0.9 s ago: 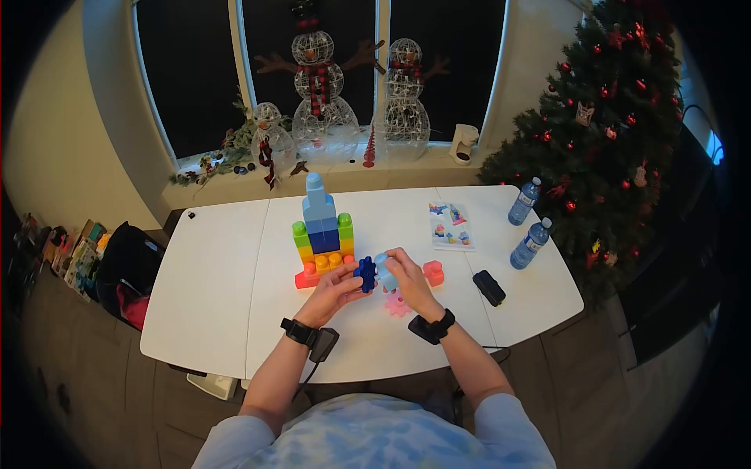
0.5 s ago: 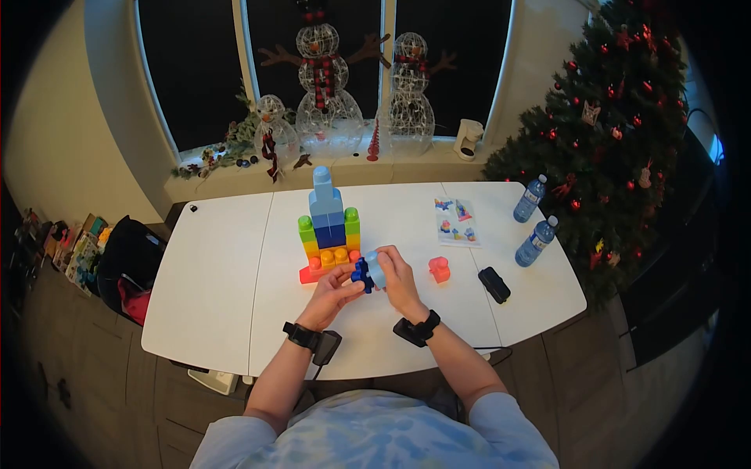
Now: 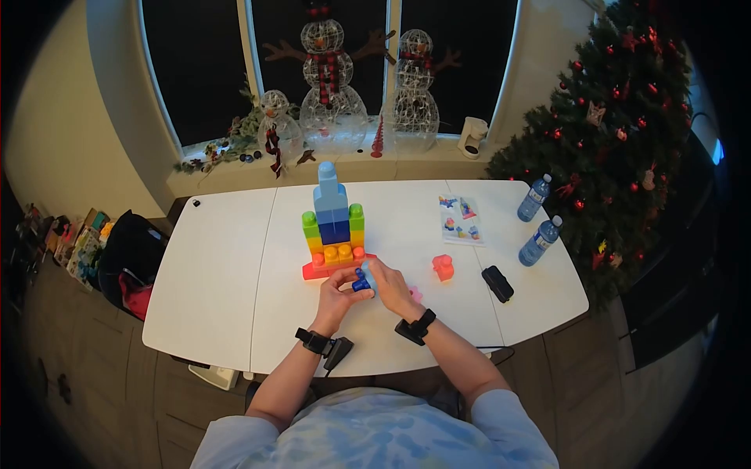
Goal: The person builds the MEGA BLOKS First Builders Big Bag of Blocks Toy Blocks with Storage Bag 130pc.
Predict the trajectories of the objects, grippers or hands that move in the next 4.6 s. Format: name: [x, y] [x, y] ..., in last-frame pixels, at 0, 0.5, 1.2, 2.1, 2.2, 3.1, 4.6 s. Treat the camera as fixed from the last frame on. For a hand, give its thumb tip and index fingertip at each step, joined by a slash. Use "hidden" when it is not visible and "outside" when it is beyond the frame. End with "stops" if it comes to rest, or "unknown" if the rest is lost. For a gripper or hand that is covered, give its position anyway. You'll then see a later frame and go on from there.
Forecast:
dark blue gear piece: [360, 280] [364, 285] [385, 287] stops
light blue block: [368, 276] [376, 286] [385, 295] [385, 295] [385, 295] [385, 295] [384, 281]
pink gear piece: [415, 294] [415, 294] hidden [379, 265] [378, 266] [376, 262] [420, 279]
coral red block: [442, 267] [441, 268] [444, 271] [399, 264] [397, 264] [398, 260] [428, 270]
left hand: [371, 288]/[361, 268] [372, 298]/[358, 275] [413, 309]/[415, 294] [375, 273]/[374, 240] [375, 273]/[373, 242] [377, 280]/[372, 242] [371, 297]/[377, 278]
right hand: [371, 262]/[365, 260] [433, 257]/[436, 244] [443, 282]/[439, 256] [393, 277]/[396, 248] [393, 278]/[395, 249] [393, 277]/[396, 245] [417, 276]/[417, 261]

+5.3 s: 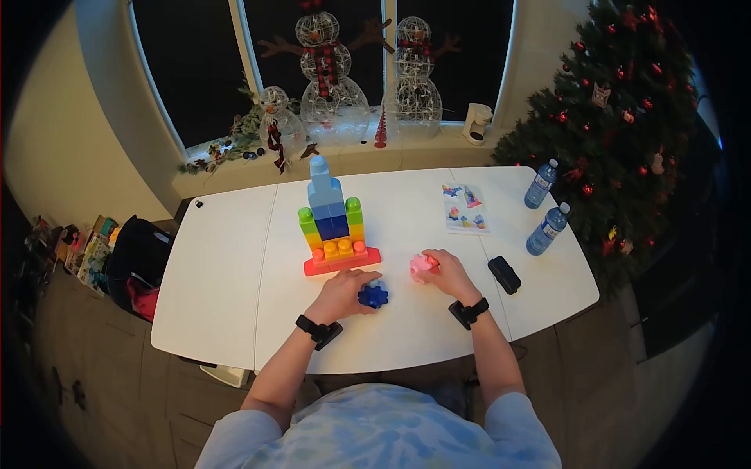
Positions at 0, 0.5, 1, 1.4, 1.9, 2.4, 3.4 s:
dark blue gear piece: [373, 295] [316, 258] [325, 254] stops
light blue block: [377, 285] [319, 245] stops
pink gear piece: [420, 267] [420, 267] [418, 267] [405, 262] [354, 251] stops
coral red block: [431, 263] [433, 263] [430, 261] [416, 253] [355, 238] stops
left hand: [371, 311]/[378, 274] [321, 270]/[307, 235] [325, 267]/[320, 233] [329, 278]/[320, 237] [325, 282]/[316, 236] [322, 281]/[315, 236] [337, 304]/[307, 259]
right hand: [417, 271]/[424, 251] [417, 271]/[432, 251] [417, 273]/[430, 252] [410, 267]/[420, 240] [362, 247]/[358, 225] [361, 243]/[352, 229] [382, 278]/[378, 249]

